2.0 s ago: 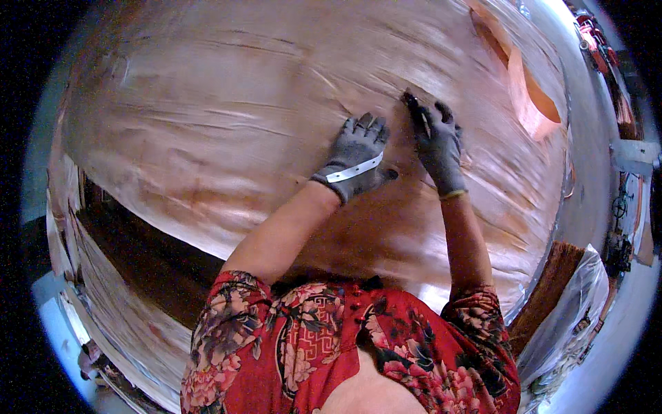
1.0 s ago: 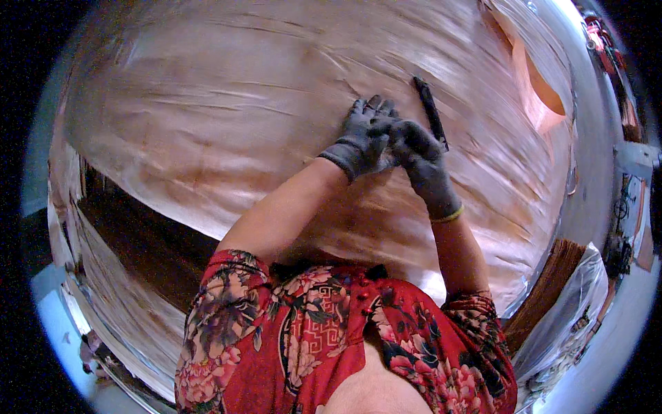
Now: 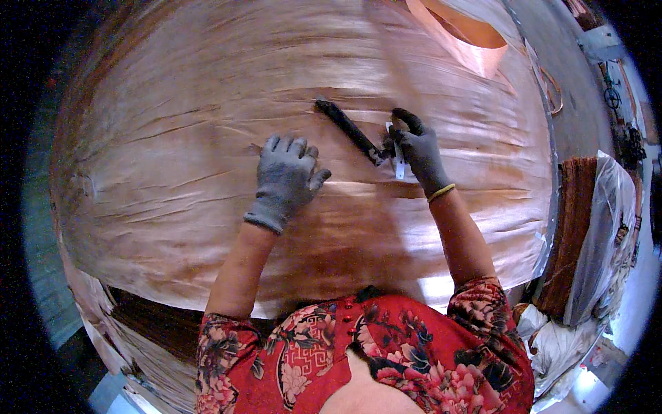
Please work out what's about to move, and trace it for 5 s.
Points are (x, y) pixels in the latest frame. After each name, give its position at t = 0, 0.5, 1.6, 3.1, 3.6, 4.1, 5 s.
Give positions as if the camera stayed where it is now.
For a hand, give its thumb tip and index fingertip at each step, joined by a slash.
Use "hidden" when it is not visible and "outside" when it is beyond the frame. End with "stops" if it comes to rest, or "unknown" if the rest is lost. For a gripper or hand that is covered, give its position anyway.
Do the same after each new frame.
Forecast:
black utility knife: (348, 130) (348, 130) (348, 130) (348, 130) (348, 130) (348, 130) (364, 129)
white perforated tape strip: (397, 157) (397, 168) (394, 157) (269, 147) stops
left hand: (323, 171)/(313, 154) (384, 158)/(385, 109) (383, 167)/(392, 151) (284, 124)/(224, 105) (290, 169)/(247, 117) (316, 125)/(289, 89) (251, 195)/(216, 183)
right hand: (393, 126)/(393, 115) (389, 127)/(394, 113) (399, 167)/(398, 174) (291, 144)/(288, 151) (409, 157)/(399, 153) (431, 118)/(443, 102) (375, 125)/(378, 116)

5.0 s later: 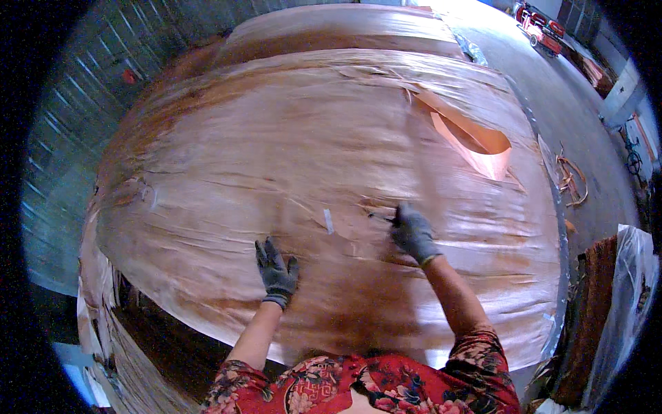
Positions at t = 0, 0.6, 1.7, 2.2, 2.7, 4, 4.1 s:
black utility knife: (389, 218) (473, 177) hidden (415, 270) (317, 403) outside outside
long orange veneer strip: (468, 135) (468, 135) outside (498, 196) (413, 178) stops
large wood veneer sheet: (321, 191) (321, 191) (321, 191) (319, 204) (331, 201) (335, 210) (335, 211)
left hand: (294, 257)/(270, 238) (295, 259)/(275, 239) (183, 335)/(194, 326) (209, 335)/(217, 340) (167, 270)/(177, 274) (195, 343)/(187, 345) (197, 342)/(188, 343)
right hand: (400, 219)/(403, 212) (483, 183)/(487, 182) (534, 392)/(541, 386) (430, 256)/(433, 226) (348, 351)/(341, 332) (443, 397)/(458, 385) (454, 390)/(467, 379)

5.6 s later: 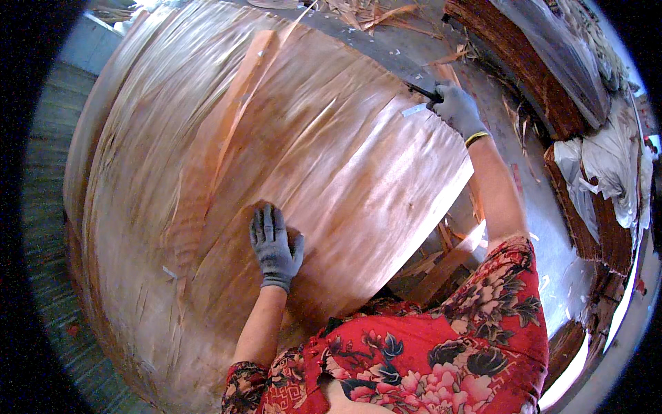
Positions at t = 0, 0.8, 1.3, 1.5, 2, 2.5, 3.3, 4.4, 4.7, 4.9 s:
black utility knife: (425, 93) (438, 106) (445, 78) (460, 72) (460, 66) (487, 56) (444, 112) (454, 118) (465, 119) (463, 105)
white perforated tape strip: hidden hidden hidden (446, 74) (443, 81) (475, 92) (437, 158) (436, 157) (441, 135) (439, 122)
short white tape piece: hidden hidden hidden hidden hidden hidden hidden (347, 120) (359, 123) (367, 112)
left hand: (298, 236)/(276, 208) (296, 232)/(278, 207) (299, 235)/(279, 208) (301, 235)/(280, 209) (304, 230)/(282, 205) (290, 239)/(278, 216) (424, 125)/(427, 131) (360, 118)/(370, 127) (370, 132)/(368, 132) (380, 125)/(378, 120)
right hand: (430, 104)/(434, 94) (441, 112)/(443, 96) (441, 88)/(444, 86) (445, 83)/(448, 88) (463, 74)/(464, 81) (476, 69)/(473, 71) (447, 133)/(426, 157) (445, 138)/(441, 144) (453, 134)/(449, 135) (455, 125)/(449, 124)

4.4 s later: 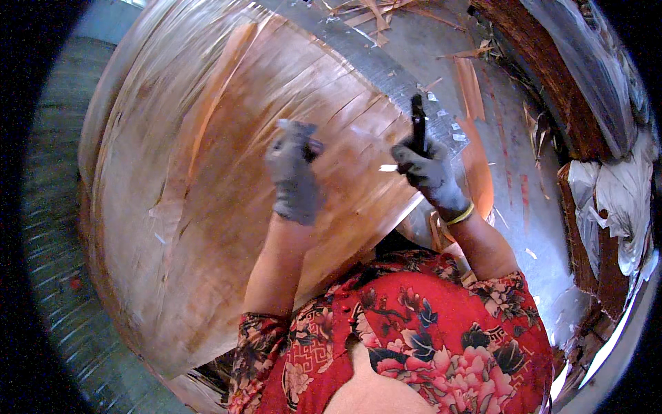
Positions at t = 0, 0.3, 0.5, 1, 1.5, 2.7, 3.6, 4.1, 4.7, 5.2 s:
black utility knife: (418, 124) (437, 125) (436, 109) (438, 84) (442, 95) (403, 97) (385, 82) (373, 83) (377, 81) (438, 86)
white perforated tape strip: (388, 167) (406, 141) (403, 126) (423, 99) (422, 112) hidden hidden hidden hidden (436, 113)
short white tape piece: (289, 124) (317, 122) (325, 111) (343, 125) (342, 138) hidden hidden hidden hidden (372, 106)
left hand: (302, 122)/(314, 131) (327, 132)/(327, 131) (336, 126)/(337, 119) (353, 136)/(355, 130) (347, 145)/(357, 146) (366, 139)/(337, 102) (371, 132)/(364, 108) (371, 129)/(365, 106) (372, 131)/(365, 106) (363, 131)/(358, 107)
right hand: (400, 147)/(399, 153) (419, 141)/(416, 142) (422, 132)/(417, 129) (434, 102)/(437, 108) (443, 106)/(449, 94) (400, 118)/(405, 110) (386, 103)/(386, 101) (379, 100)/(381, 94) (384, 91)/(396, 78) (443, 100)/(440, 100)

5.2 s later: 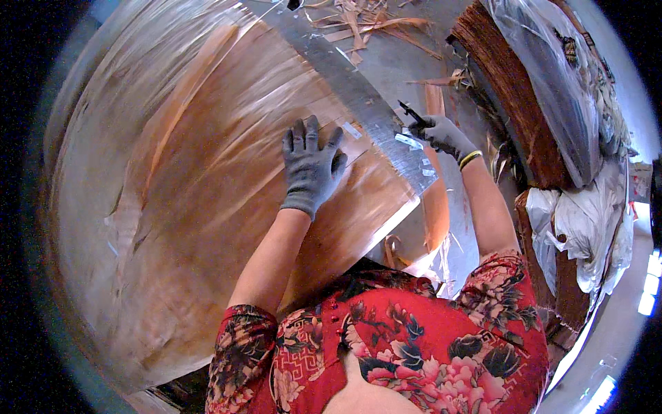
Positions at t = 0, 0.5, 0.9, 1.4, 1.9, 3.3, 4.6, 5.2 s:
black utility knife: (414, 116) (423, 129) (346, 106) (348, 105) (358, 107) (295, 142) (385, 138) (366, 134)
white perforated tape strip: (409, 142) (408, 140) (330, 123) (338, 126) (349, 128) (334, 116) stops
left hand: (340, 154)/(338, 129) (337, 151)/(325, 122) (322, 145)/(308, 119) (333, 152)/(326, 117) (341, 149)/(347, 126) (294, 183)/(291, 152) (357, 184)/(348, 150) (354, 180)/(350, 154)
right hand: (417, 130)/(414, 130) (418, 147)/(421, 150) (345, 123)/(351, 128) (347, 126)/(353, 129) (367, 125)/(372, 126) (296, 154)/(318, 161) (378, 155)/(380, 161) (364, 153)/(373, 158)

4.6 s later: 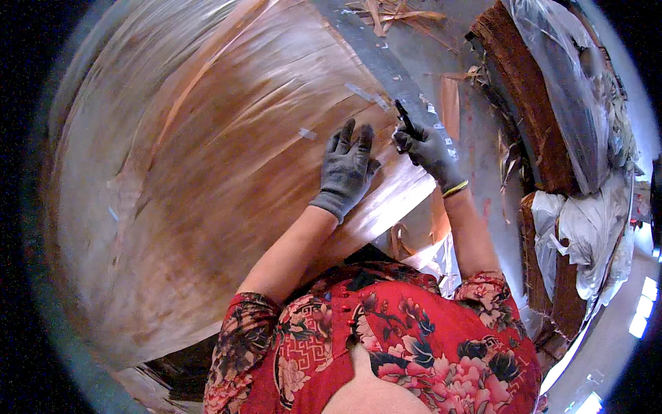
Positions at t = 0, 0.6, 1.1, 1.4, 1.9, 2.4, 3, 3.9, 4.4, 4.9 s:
black utility knife: (405, 119) (389, 112) (388, 110) (387, 115) (405, 129) (367, 153) (288, 133) (276, 104) (342, 50) (364, 93)
left hand: (374, 163)/(369, 128) (371, 158)/(370, 131) (372, 158)/(368, 126) (377, 161)/(383, 135) (392, 156)/(389, 137) (303, 197)/(292, 172) (214, 225)/(190, 212) (208, 231)/(188, 216) (207, 238)/(188, 223) (226, 224)/(209, 210)
right hand: (398, 135)/(399, 141) (386, 130)/(393, 137) (384, 130)/(392, 137) (387, 129)/(391, 129) (393, 142)/(396, 152) (346, 171)/(353, 174) (278, 149)/(303, 149) (292, 104)/(291, 92) (357, 50)/(357, 41) (373, 100)/(365, 85)

